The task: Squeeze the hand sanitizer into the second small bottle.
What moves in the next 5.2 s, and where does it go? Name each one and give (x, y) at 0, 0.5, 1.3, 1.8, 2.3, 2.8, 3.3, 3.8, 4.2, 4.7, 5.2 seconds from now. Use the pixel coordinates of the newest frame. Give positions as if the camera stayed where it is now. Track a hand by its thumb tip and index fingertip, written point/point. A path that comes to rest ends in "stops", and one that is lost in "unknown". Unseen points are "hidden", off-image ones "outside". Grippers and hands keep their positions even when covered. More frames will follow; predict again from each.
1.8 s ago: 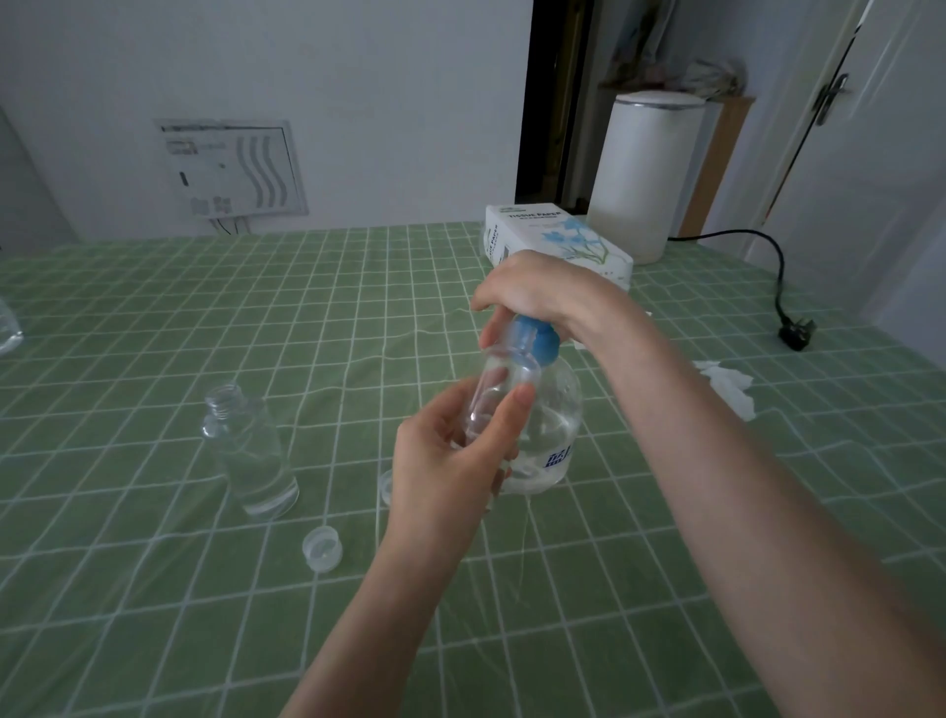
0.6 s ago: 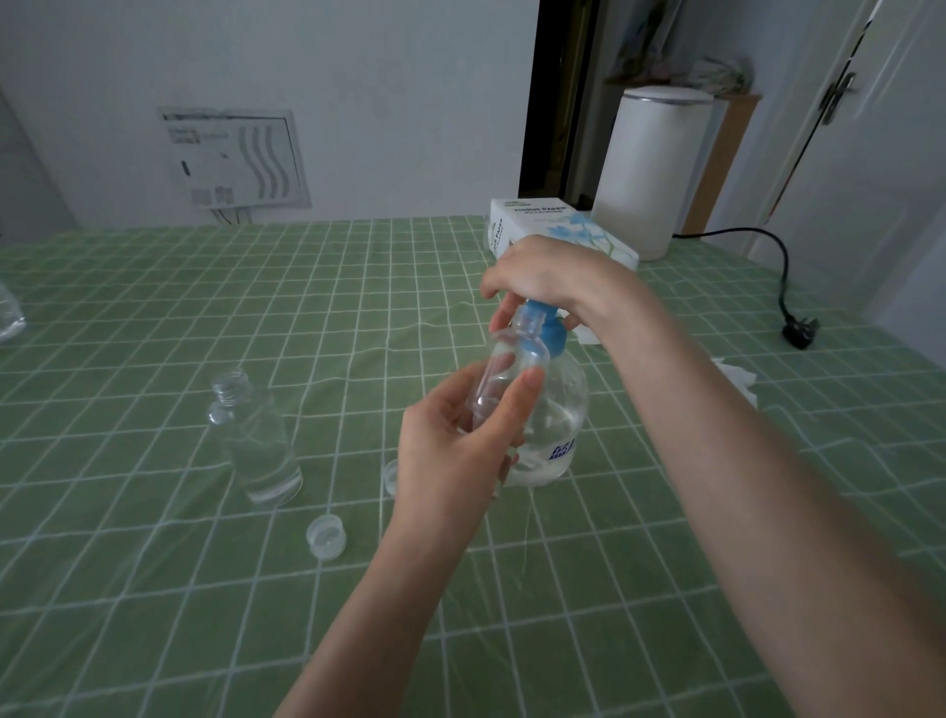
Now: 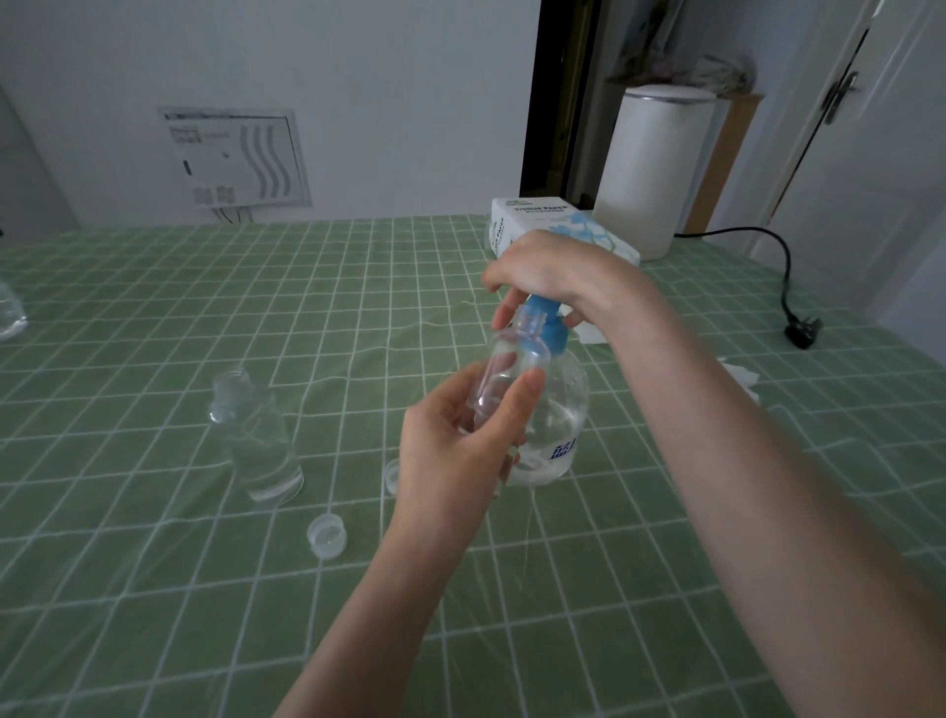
left hand: (549, 377)/(558, 359) (551, 380)/(555, 368) (555, 381)/(558, 372) (551, 380)/(557, 368) (549, 376)/(558, 358) (545, 381)/(549, 381) (546, 377)/(551, 365) (547, 378)/(555, 374) (543, 376)/(552, 372) (546, 377)/(551, 360) (545, 381)/(549, 383)
right hand: (485, 279)/(487, 287) (487, 295)/(488, 299) (485, 292)/(486, 294) (484, 295)/(484, 296) (482, 276)/(484, 282) (487, 303)/(487, 302) (486, 285)/(484, 287) (489, 295)/(492, 305) (494, 293)/(492, 297) (491, 286)/(489, 291) (485, 304)/(485, 304)

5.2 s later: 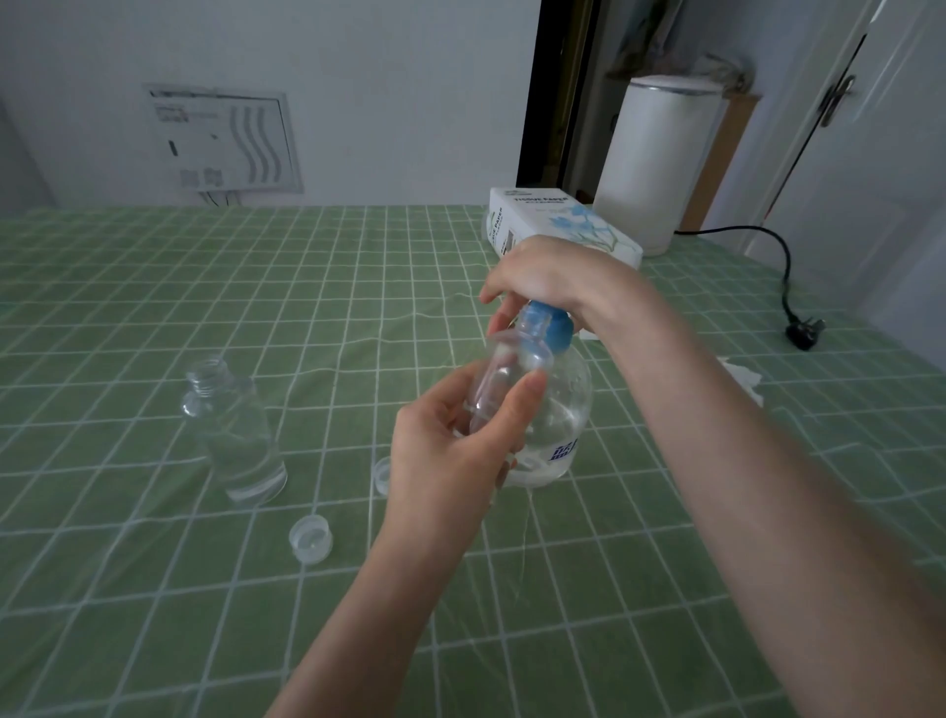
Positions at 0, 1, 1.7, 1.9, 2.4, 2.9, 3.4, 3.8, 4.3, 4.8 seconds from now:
left hand: (554, 378)/(556, 380) (554, 378)/(557, 369) (557, 374)/(559, 371) (551, 378)/(558, 368) (556, 369)/(558, 361) (555, 378)/(557, 374) (555, 376)/(555, 373) (558, 373)/(562, 360) (559, 377)/(562, 376) (557, 366)/(560, 367)
right hand: (485, 295)/(484, 295) (484, 291)/(485, 290) (489, 288)/(483, 291) (482, 291)/(481, 290) (484, 273)/(485, 283) (484, 280)/(484, 283) (487, 287)/(486, 293) (479, 260)/(488, 272) (482, 291)/(481, 296) (475, 256)/(483, 281)

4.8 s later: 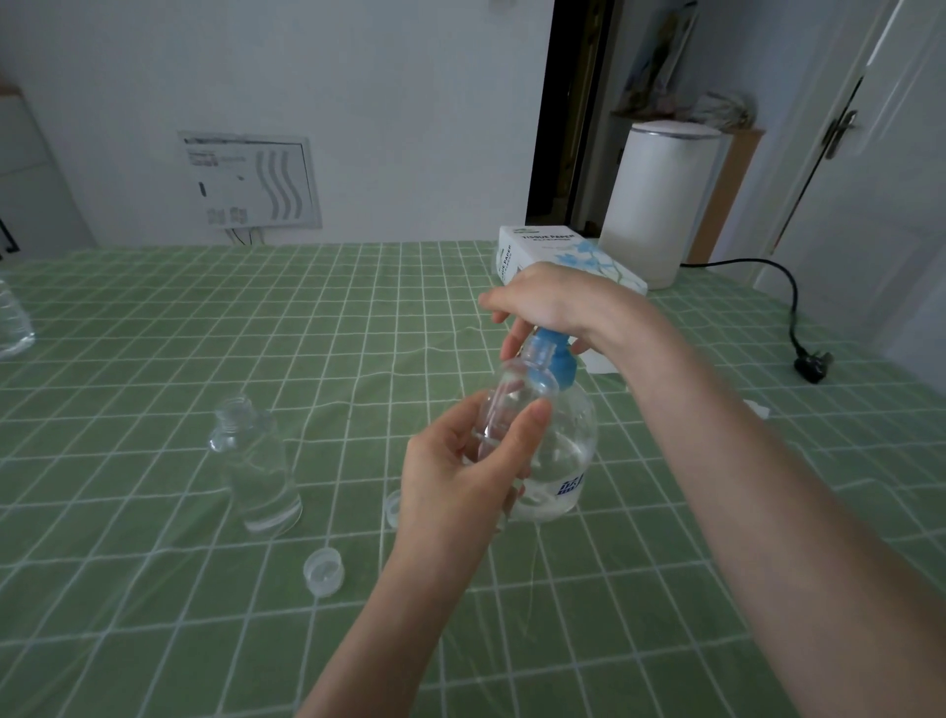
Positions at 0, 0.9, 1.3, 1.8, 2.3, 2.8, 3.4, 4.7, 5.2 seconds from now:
left hand: (557, 408)/(562, 407) (556, 411)/(559, 412) (556, 417)/(561, 418) (559, 415)/(563, 421) (556, 409)/(563, 416) (564, 416)/(564, 417) (566, 421)/(563, 430) (562, 419)/(558, 426) (560, 415)/(560, 411)
right hand: (483, 297)/(491, 319) (485, 313)/(486, 322) (487, 317)/(488, 325) (489, 329)/(489, 330) (487, 312)/(487, 316) (490, 312)/(492, 315) (488, 332)/(490, 335) (497, 322)/(493, 330) (487, 310)/(489, 317)

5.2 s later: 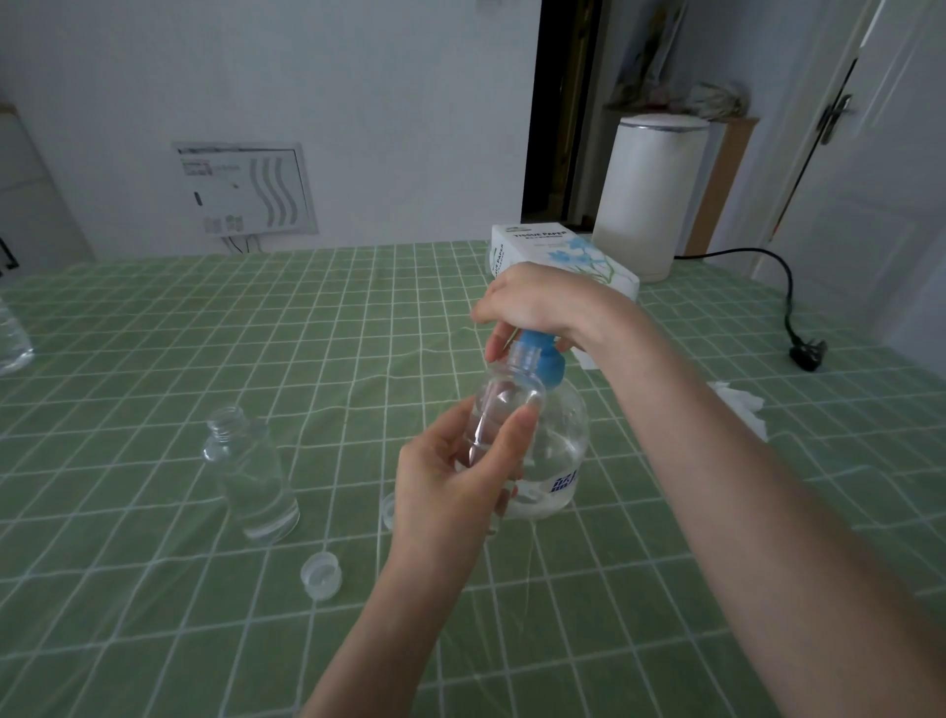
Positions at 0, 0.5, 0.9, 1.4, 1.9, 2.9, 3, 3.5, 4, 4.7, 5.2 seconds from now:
right hand: (476, 311)/(480, 317) (479, 316)/(479, 323) (475, 318)/(475, 324) (470, 304)/(478, 317) (473, 336)/(478, 338) (475, 315)/(481, 322) (474, 309)/(479, 318) (471, 335)/(475, 341) (467, 317)/(471, 327) (469, 311)/(472, 319) (473, 313)/(480, 322)

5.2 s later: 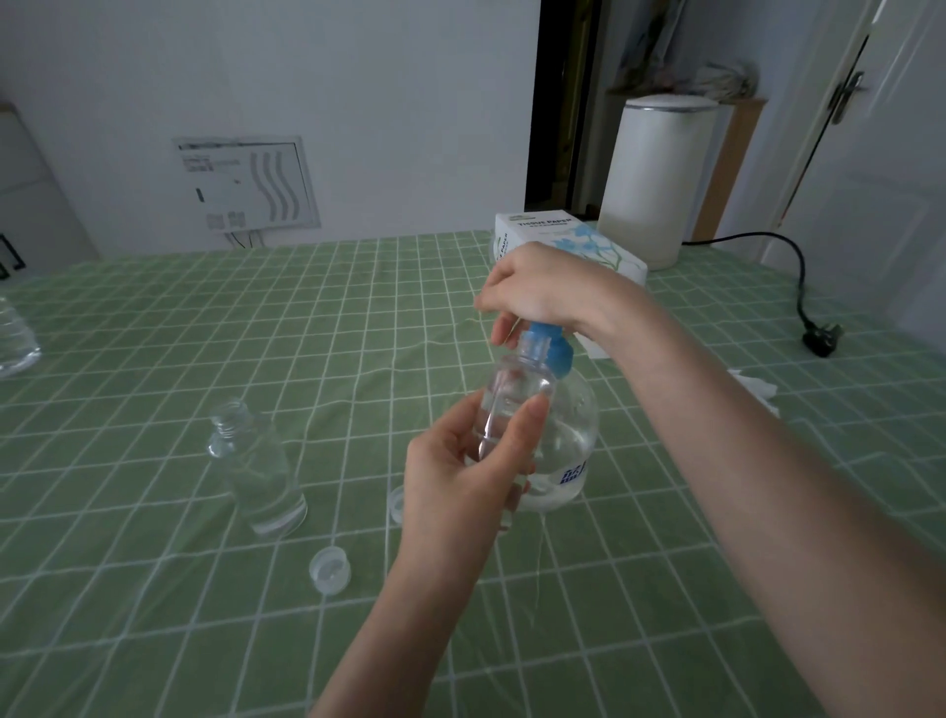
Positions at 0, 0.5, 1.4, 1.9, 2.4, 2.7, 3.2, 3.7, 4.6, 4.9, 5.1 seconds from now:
right hand: (477, 303)/(484, 312) (474, 323)/(479, 322) (479, 316)/(483, 320) (476, 324)/(480, 322) (475, 308)/(477, 309) (473, 329)/(476, 325) (477, 313)/(476, 313) (477, 305)/(483, 307) (478, 314)/(478, 314) (473, 327)/(478, 327) (471, 302)/(478, 308)

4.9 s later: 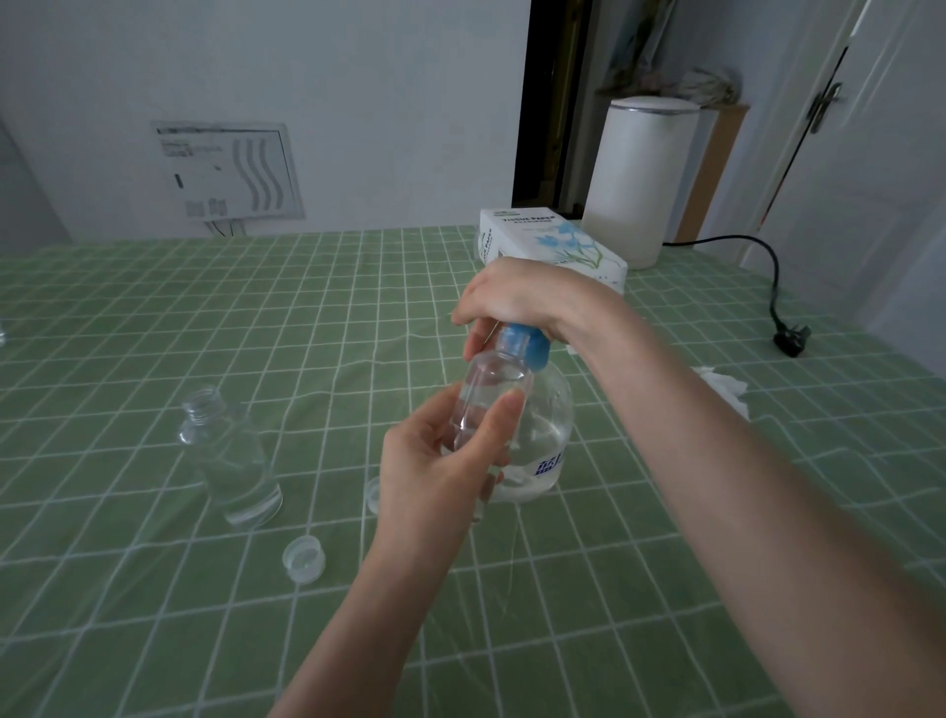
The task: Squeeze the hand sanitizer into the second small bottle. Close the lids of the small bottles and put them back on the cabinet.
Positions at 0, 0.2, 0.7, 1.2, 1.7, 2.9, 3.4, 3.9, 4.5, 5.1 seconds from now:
small clear bottle: (486, 413) (486, 408) (487, 413) (485, 414) (485, 410) (453, 469) outside outside outside outside
small translucent bottle cap: (303, 560) (303, 560) (303, 560) (303, 560) (303, 560) (303, 560) (303, 560) (293, 553) outside (258, 703)
left hand: (528, 400)/(534, 398) (528, 395)/(537, 390) (530, 398)/(536, 394) (529, 400)/(535, 395) (525, 396)/(533, 394) (494, 489)/(473, 415) outside/(189, 669) outside/(144, 682) outside outside/(284, 714)
right hand: (454, 320)/(458, 321) (451, 295)/(459, 301) (458, 314)/(461, 319) (460, 315)/(462, 318) (464, 297)/(465, 305) (467, 225)/(447, 220) (317, 573)/(331, 520) (263, 577)/(281, 538) outside/(245, 695) outside/(193, 676)

